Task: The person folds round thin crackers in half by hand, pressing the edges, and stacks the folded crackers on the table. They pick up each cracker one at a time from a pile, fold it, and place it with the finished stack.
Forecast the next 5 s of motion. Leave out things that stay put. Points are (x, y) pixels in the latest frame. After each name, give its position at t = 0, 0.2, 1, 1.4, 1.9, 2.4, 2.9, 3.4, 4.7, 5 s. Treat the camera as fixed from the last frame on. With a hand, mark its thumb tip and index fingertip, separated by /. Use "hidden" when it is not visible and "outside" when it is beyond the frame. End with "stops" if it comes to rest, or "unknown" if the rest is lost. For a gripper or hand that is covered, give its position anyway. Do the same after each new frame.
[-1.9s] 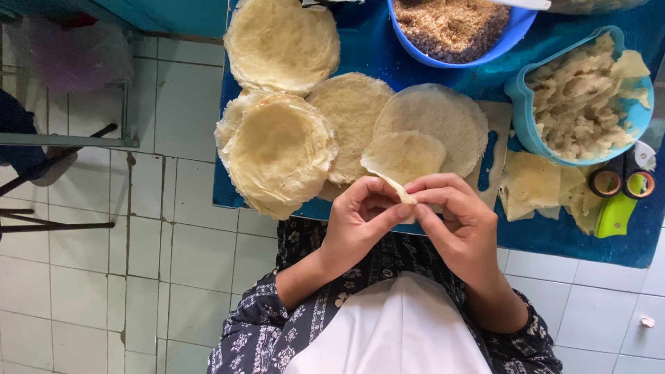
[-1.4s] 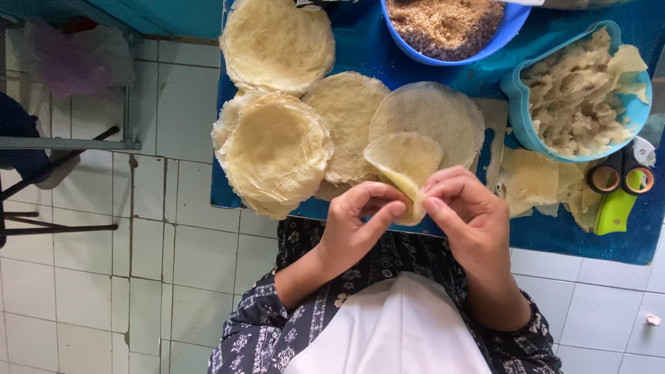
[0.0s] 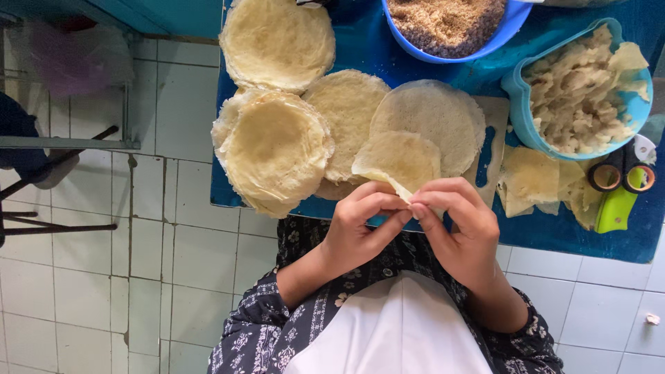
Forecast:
thin round yellow wrapper: (398, 166) (398, 166) (406, 168) (409, 192) (408, 211) (411, 210) (414, 222) (395, 171) stops
left hand: (408, 214)/(403, 206) (410, 216)/(408, 206) (386, 197)/(403, 192) (385, 196)/(400, 172) (399, 215)/(406, 197) (400, 216)/(403, 208) (405, 232)/(417, 216) (383, 204)/(389, 192) (378, 210)/(384, 206) (382, 210)/(384, 206)
right hand: (415, 203)/(417, 195) (418, 204)/(420, 196) (414, 221)/(417, 214) (396, 234)/(409, 215) (413, 219)/(414, 208) (415, 212)/(418, 207) (429, 210)/(435, 201) (400, 216)/(400, 210) (389, 220)/(400, 208) (393, 214)/(399, 207)

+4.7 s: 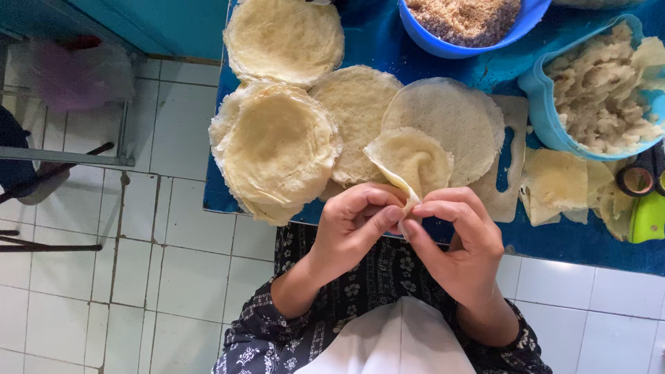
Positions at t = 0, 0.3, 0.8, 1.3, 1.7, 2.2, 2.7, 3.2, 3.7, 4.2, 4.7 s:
thin round yellow wrapper: (410, 166) (410, 166) (411, 173) (407, 173) (442, 182) (415, 201) (409, 167) (302, 187) (280, 152) (275, 141) (275, 141)
translucent greyish round wrapper: (447, 125) (447, 125) (447, 125) (447, 125) (447, 125) (447, 125) (447, 125) (447, 125) (447, 125) (435, 143) (442, 145)
left hand: (394, 211)/(400, 207) (398, 211)/(400, 206) (387, 204)/(394, 199) (394, 206)/(396, 197) (396, 205)/(397, 197) (381, 193)/(384, 177) (312, 156)/(331, 146) (131, 244)/(151, 226) (255, 115)/(246, 102) (409, 174)/(409, 164) (429, 176)/(427, 176)
right hand: (407, 222)/(420, 208) (411, 215)/(419, 205) (436, 205)/(432, 201) (430, 207)/(436, 192) (500, 176)/(485, 176) (452, 192)/(451, 177) (502, 143)/(481, 126) (333, 171)/(324, 151) (401, 177)/(418, 164) (450, 173)/(442, 174) (447, 190)/(441, 187)

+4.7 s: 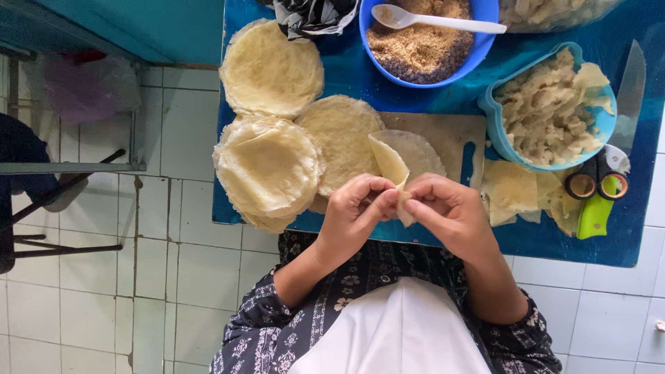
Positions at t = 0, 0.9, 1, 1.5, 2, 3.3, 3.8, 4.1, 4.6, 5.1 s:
translucent greyish round wrapper: (406, 166) (402, 164) (402, 171) (404, 175) (389, 181) (256, 190) (252, 160) (264, 169) stops
layered pale yellow round wrappers: (342, 139) (342, 139) (342, 139) (342, 139) (342, 139) (342, 139) (340, 150) (430, 149) (402, 160) (399, 165)
left hand: (393, 195)/(393, 194) (391, 201)/(384, 201) (382, 197)/(379, 199) (375, 196)/(366, 181) (377, 191)/(383, 170) (238, 162)/(235, 146) (305, 173)/(284, 135) (324, 191)/(320, 164) (372, 204)/(378, 191) (375, 207)/(377, 198)
right hand: (411, 204)/(406, 202) (410, 194)/(406, 193) (420, 184)/(415, 184) (423, 175)/(419, 169) (397, 192)/(401, 184) (326, 129)/(322, 116) (367, 124)/(374, 117) (419, 160)/(433, 157) (381, 202)/(384, 189) (390, 202)/(385, 193)

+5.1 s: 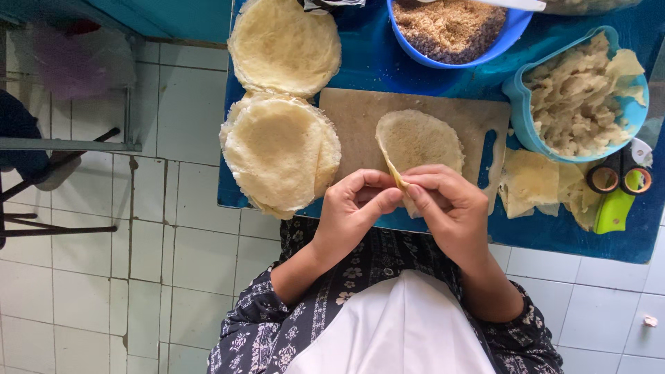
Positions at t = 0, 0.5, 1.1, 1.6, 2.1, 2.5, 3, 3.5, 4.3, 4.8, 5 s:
layered pale yellow round wrappers: (419, 151) (420, 173) (550, 154) (405, 186) (394, 184) (390, 183) (390, 184) (396, 188) (403, 174) (396, 170) (386, 174)
thin round pale wrapper: hidden hidden (281, 214) (278, 153) stops
left hand: (394, 194)/(395, 185) (363, 190)/(372, 183) (256, 198)/(270, 188) (382, 195)/(377, 179) (385, 202)/(388, 188) (379, 209)/(381, 200) (379, 209)/(378, 204) (376, 205)/(372, 195) (367, 194)/(369, 187) (336, 175)/(360, 171) (292, 173)/(320, 168)
right hand: (410, 189)/(405, 180) (474, 160)/(468, 154) (606, 154)/(597, 143) (428, 182)/(424, 180) (406, 194)/(407, 183) (397, 203)/(394, 192) (395, 208)/(394, 198) (413, 197)/(409, 196) (433, 177)/(433, 170) (422, 190)/(420, 183) (451, 171)/(438, 172)

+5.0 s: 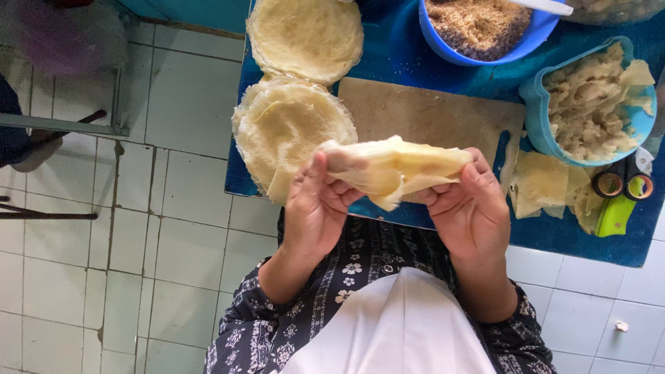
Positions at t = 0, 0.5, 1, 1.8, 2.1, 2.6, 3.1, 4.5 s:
layered pale yellow round wrappers: (400, 168) (464, 150) (451, 176) (382, 160) (385, 186) (315, 178) (278, 132) (297, 135)
stack of round yellow wrappers: (306, 34) (306, 34) (306, 34) (306, 34) (306, 34) (306, 34) (291, 25) (424, 170)
thin round pale wrapper: hidden (325, 156) (301, 142) (281, 119) (281, 119) (281, 119) hidden hidden
left hand: (313, 160)/(342, 157) (244, 146)/(265, 138) (285, 105)/(269, 82) (320, 155)/(326, 120) (363, 191)/(370, 174) (284, 160)/(285, 143) (339, 176)/(304, 114) (420, 208)/(418, 199)
right hand: (476, 166)/(463, 167) (541, 151)/(530, 134) (503, 150)/(494, 143) (390, 200)/(382, 185) (423, 180)/(426, 166) (372, 159)/(365, 146) (319, 52)/(308, 40) (439, 200)/(443, 182)

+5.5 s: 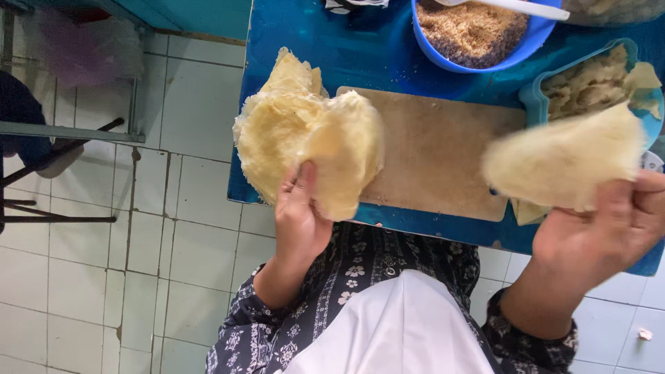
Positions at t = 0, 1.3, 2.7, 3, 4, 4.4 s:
stack of round yellow wrappers: (566, 161) (458, 128) stops
thin round yellow wrapper: (341, 154) (427, 196) (431, 200) (421, 192) (428, 178) (413, 176)
left hand: (307, 172)/(323, 153) (361, 192)/(368, 193) (405, 202)/(395, 148) (384, 185)/(389, 167) (406, 158)/(397, 143) (406, 199)/(406, 187)
right hand: (564, 173)/(574, 150) (495, 187)/(477, 184) (478, 215)/(464, 211) (485, 212)/(474, 204) (464, 195)/(466, 188) (442, 197)/(433, 195)

